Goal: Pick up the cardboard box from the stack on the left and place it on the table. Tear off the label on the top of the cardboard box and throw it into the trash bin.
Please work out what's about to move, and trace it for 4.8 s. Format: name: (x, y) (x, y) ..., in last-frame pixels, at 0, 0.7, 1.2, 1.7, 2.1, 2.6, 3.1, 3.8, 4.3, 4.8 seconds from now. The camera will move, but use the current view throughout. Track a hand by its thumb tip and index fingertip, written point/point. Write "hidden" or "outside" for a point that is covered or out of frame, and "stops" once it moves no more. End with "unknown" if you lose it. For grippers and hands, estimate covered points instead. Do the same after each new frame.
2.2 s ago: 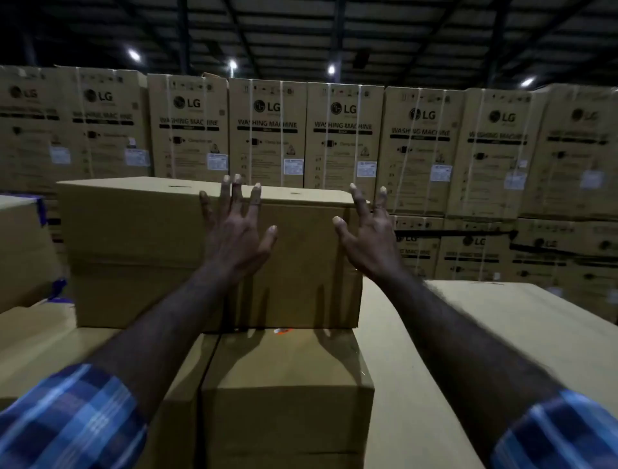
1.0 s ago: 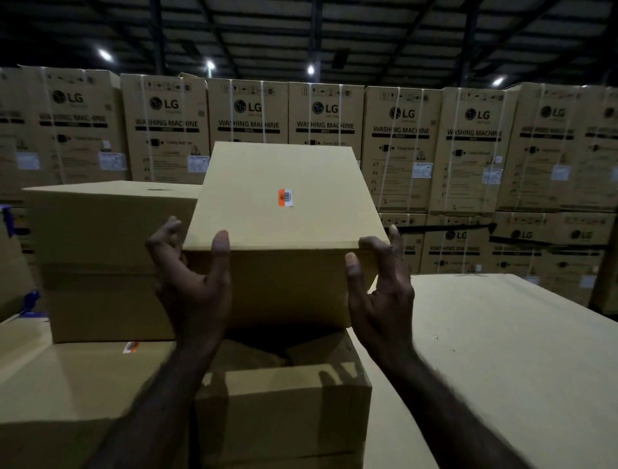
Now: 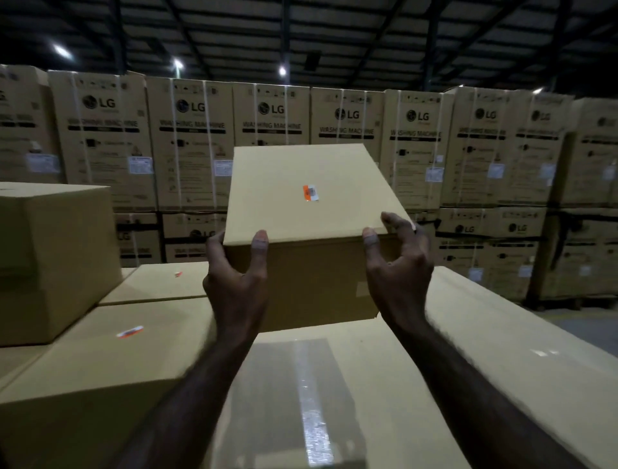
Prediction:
small brown cardboard box: (311, 235) (378, 345) (368, 373) stops
orange and white label: (310, 193) (383, 300) (369, 326) (362, 329) stops
left hand: (258, 232)/(233, 227) (358, 332)/(331, 326) (348, 357)/(319, 354) (350, 344)/(327, 317) (358, 339)/(338, 316) stops
right hand: (370, 230)/(383, 213) (438, 328)/(443, 314) (421, 350)/(425, 338) (401, 338)/(405, 329) (367, 326)/(361, 316) (374, 323)/(364, 317) (375, 325)/(362, 316) (374, 326)/(359, 314) (371, 335)/(357, 310) (368, 332)/(359, 302)

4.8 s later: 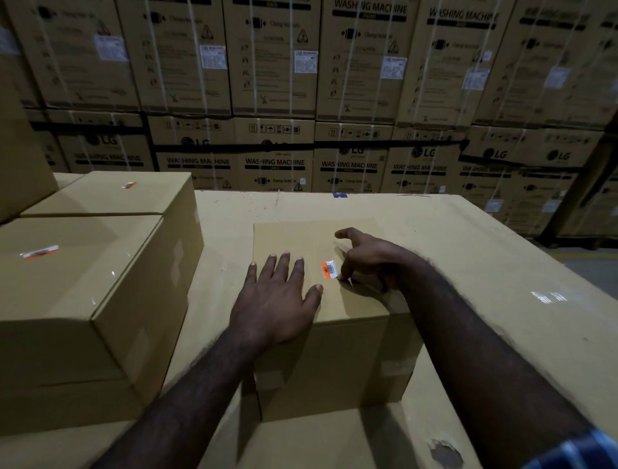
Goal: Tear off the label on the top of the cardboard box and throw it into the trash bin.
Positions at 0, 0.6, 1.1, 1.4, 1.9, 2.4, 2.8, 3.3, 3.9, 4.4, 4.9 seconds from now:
orange and white label: (329, 270) (327, 269) (327, 269) (335, 247) (329, 245) (337, 229) (346, 232) (344, 229) (359, 229) (346, 239) (376, 248)
right hand: (338, 273)/(335, 234) (337, 278)/(324, 270) (328, 270)/(325, 267) (336, 241)/(334, 243) (335, 254)/(332, 249) (322, 263)/(332, 232) (325, 273)/(341, 234) (322, 267)/(339, 230) (335, 261)/(354, 229) (328, 269)/(341, 242) (360, 274)/(370, 248)

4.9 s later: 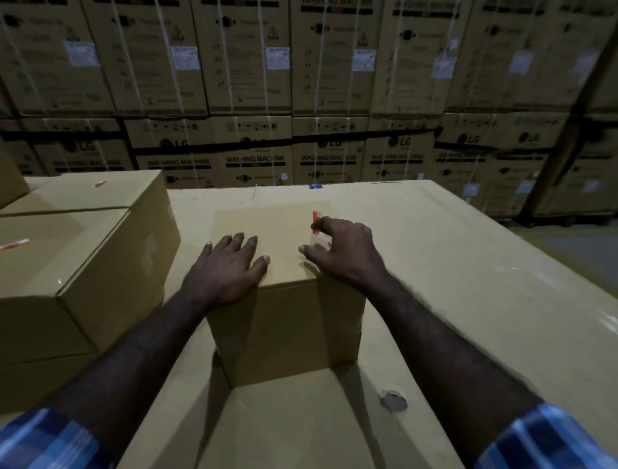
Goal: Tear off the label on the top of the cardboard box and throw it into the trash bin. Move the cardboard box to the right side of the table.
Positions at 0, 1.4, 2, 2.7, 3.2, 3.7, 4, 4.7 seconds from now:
orange and white label: (316, 221) outside outside outside outside hidden hidden hidden
left hand: (267, 258)/(254, 232) outside outside outside outside outside outside (428, 297)/(410, 241)
right hand: (299, 244)/(312, 223) outside outside outside outside outside outside (478, 290)/(481, 264)

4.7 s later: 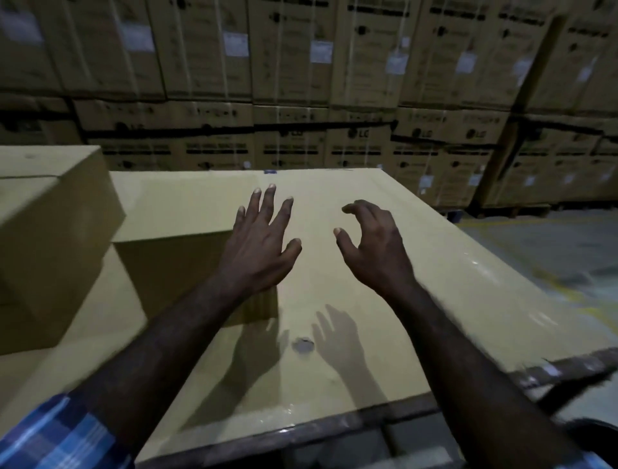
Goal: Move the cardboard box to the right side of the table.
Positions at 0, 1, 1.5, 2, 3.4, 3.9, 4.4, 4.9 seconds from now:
small brown cardboard box: (198, 247) (196, 240) (243, 234) (406, 200) (461, 193) (456, 195) stops
left hand: (299, 236)/(288, 193) (177, 216)/(148, 199) (230, 205)/(201, 194) (396, 180)/(358, 166) (453, 177)/(422, 169) (456, 148)/(429, 134) (318, 111)/(289, 93) outside
right hand: (338, 231)/(344, 212) (226, 215)/(252, 201) (266, 206)/(292, 195) (428, 181)/(440, 172) (474, 178)/(475, 172) (461, 152)/(463, 143) (342, 118)/(346, 108) (36, 78)/(77, 66)

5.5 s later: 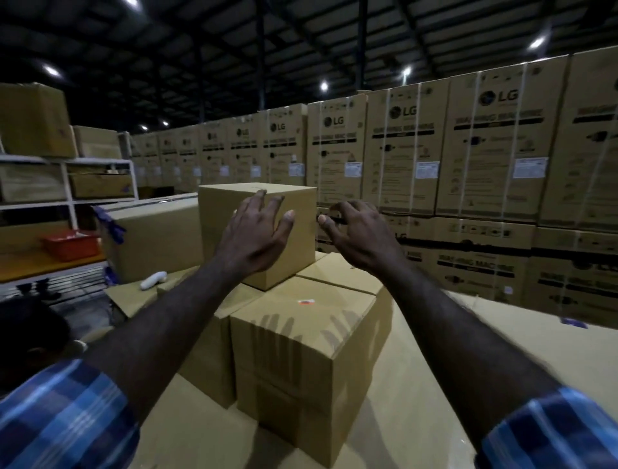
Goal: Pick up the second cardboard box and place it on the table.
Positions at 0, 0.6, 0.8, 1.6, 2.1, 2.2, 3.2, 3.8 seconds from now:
small brown cardboard box: (257, 232) (257, 232) (257, 232) (269, 237) (293, 199) (302, 198) outside outside
orange and white label: (259, 188) (259, 188) (259, 188) (263, 183) (285, 145) (294, 141) outside outside
left hand: (291, 211)/(280, 191) (244, 200)/(239, 186) (230, 190)/(226, 178) (228, 184)/(218, 178) (249, 158)/(234, 146) (257, 156)/(241, 143) outside/(548, 243) outside/(610, 375)
right hand: (322, 217)/(332, 207) (263, 211)/(275, 196) (249, 200)/(266, 182) (251, 187)/(273, 182) (273, 158)/(298, 146) (283, 155)/(309, 141) outside outside

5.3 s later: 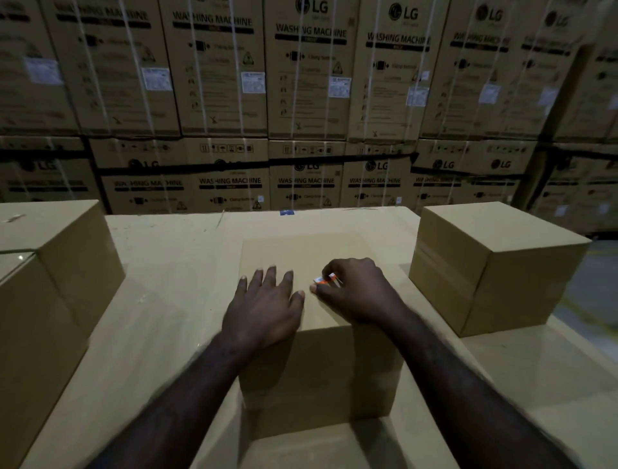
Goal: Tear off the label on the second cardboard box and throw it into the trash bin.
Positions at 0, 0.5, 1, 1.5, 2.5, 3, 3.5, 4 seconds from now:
orange and white label: (326, 281) (328, 272) (331, 261) (321, 275) (324, 278) (346, 269) (425, 272) outside
left hand: (302, 290)/(290, 266) (302, 291)/(289, 266) (302, 291)/(290, 266) (301, 291)/(289, 265) (302, 291)/(290, 266) (301, 291)/(291, 266) (380, 287)/(369, 252) (599, 355)/(586, 295)
right hand: (310, 283)/(321, 273) (316, 273)/(318, 271) (343, 251)/(338, 259) (329, 262)/(329, 274) (329, 262)/(328, 266) (357, 259)/(357, 254) (440, 266)/(441, 263) outside

